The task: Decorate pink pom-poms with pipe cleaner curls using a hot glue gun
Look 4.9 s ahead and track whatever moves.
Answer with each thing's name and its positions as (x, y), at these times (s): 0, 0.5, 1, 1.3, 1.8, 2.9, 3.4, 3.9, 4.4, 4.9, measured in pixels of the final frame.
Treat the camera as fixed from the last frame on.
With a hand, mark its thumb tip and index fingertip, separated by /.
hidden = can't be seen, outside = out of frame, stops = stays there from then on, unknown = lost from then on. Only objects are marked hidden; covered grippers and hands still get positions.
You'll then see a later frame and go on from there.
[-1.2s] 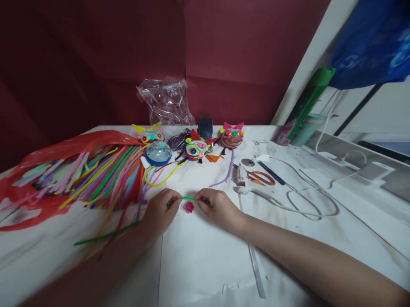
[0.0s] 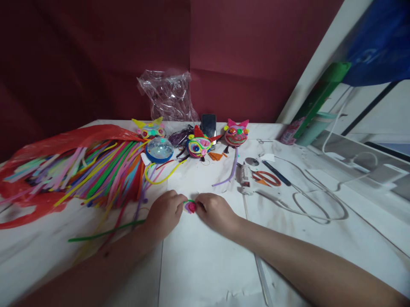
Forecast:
left hand: (179, 202)/(186, 205) (186, 209)/(192, 203) (189, 211)/(194, 206) (189, 211)/(194, 207) (189, 210)/(193, 207) (189, 209)/(192, 206) (187, 209)/(186, 207) (190, 211)/(192, 207) (191, 213)/(195, 207) (191, 214)/(196, 208)
right hand: (199, 205)/(198, 211) (199, 207)/(196, 209) (207, 204)/(202, 208) (207, 206)/(202, 212) (202, 209)/(205, 217) (202, 216)/(204, 219) (202, 215)/(203, 219) (202, 216)/(203, 218) (203, 215)/(202, 217) (204, 208)/(201, 212)

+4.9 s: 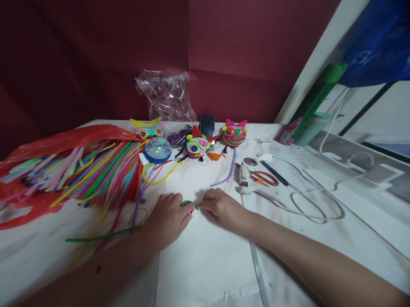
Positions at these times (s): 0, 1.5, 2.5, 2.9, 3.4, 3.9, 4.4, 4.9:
left hand: (189, 214)/(194, 208) (189, 214)/(193, 209) (170, 214)/(186, 207) (171, 213)/(186, 205) (168, 212)/(180, 207) (169, 212)/(172, 216) (169, 212)/(173, 217) (170, 213)/(175, 214)

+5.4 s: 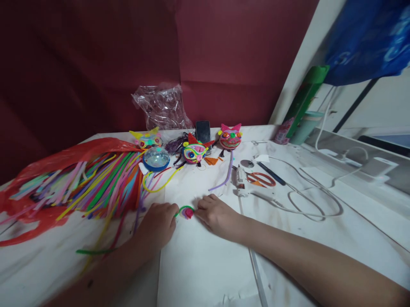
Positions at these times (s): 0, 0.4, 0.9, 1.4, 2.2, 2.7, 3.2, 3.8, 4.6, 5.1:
green pipe cleaner: (181, 209) (183, 207) (180, 211) (187, 207) (191, 208) (172, 211) (175, 211) (178, 212) (177, 208) (181, 210)
left hand: (169, 219)/(175, 219) (170, 219)/(183, 211) (169, 219)/(184, 207) (170, 221)/(187, 210) (171, 221)/(189, 209) (166, 201)/(171, 199) (172, 214)/(175, 216) (171, 217)/(172, 223) (171, 212)/(174, 218) (169, 218)/(173, 224)
right hand: (197, 216)/(200, 220) (197, 216)/(200, 220) (197, 217)/(199, 220) (196, 217)/(198, 220) (199, 211)/(196, 215) (206, 200)/(198, 201) (199, 214)/(196, 218) (199, 215)/(195, 218) (287, 141)/(273, 141) (254, 194)/(246, 187)

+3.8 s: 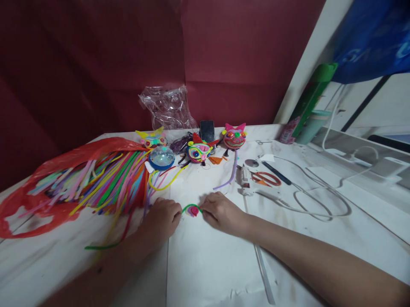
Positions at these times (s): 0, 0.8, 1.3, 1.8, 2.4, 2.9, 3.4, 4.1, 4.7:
white hot glue gun: (245, 178) (245, 178) (245, 178) (233, 192) (208, 218) (206, 219) stops
right hand: (205, 212)/(201, 215) (294, 140)/(280, 140) (259, 193)/(251, 186) unknown

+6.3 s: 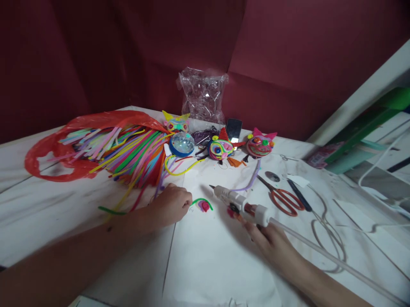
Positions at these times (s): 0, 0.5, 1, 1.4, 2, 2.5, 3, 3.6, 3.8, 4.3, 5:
white hot glue gun: (239, 203) (252, 192) (258, 184) stops
left hand: (184, 203)/(186, 211) (181, 206)/(182, 212) (181, 206)/(184, 212) (180, 207)/(183, 213) (178, 210)/(184, 212) (178, 209)/(186, 208) (179, 209)/(187, 206) (179, 211)/(188, 208) (181, 209)/(189, 206) (182, 212)/(187, 216) (181, 213)/(186, 218)
right hand: (243, 222)/(235, 221) (256, 204)/(252, 203) (272, 199)/(266, 196) (271, 204)/(265, 199) (212, 215)/(200, 204) (200, 219)/(195, 202) (199, 219)/(195, 204) (199, 219)/(195, 204) (199, 218)/(195, 204) (200, 219)/(195, 205) (231, 189)/(221, 185)

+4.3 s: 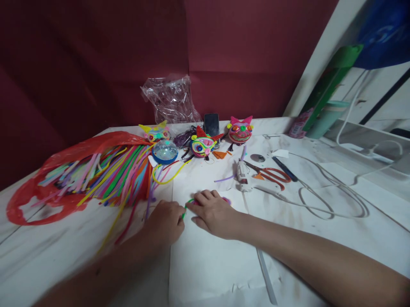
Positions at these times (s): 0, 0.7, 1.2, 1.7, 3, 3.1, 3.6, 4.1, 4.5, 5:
left hand: (175, 219)/(182, 221) (175, 220)/(181, 223) (174, 219)/(182, 220) (174, 219)/(182, 220) (174, 217)/(180, 219) (174, 217)/(180, 219) (175, 215)/(182, 214) (176, 215)/(184, 216) (175, 204)/(177, 208) (177, 206)/(178, 211)
right hand: (193, 220)/(187, 208) (217, 183)/(208, 182) (206, 203)/(198, 205) (193, 217)/(187, 206) (194, 220)/(188, 206) stops

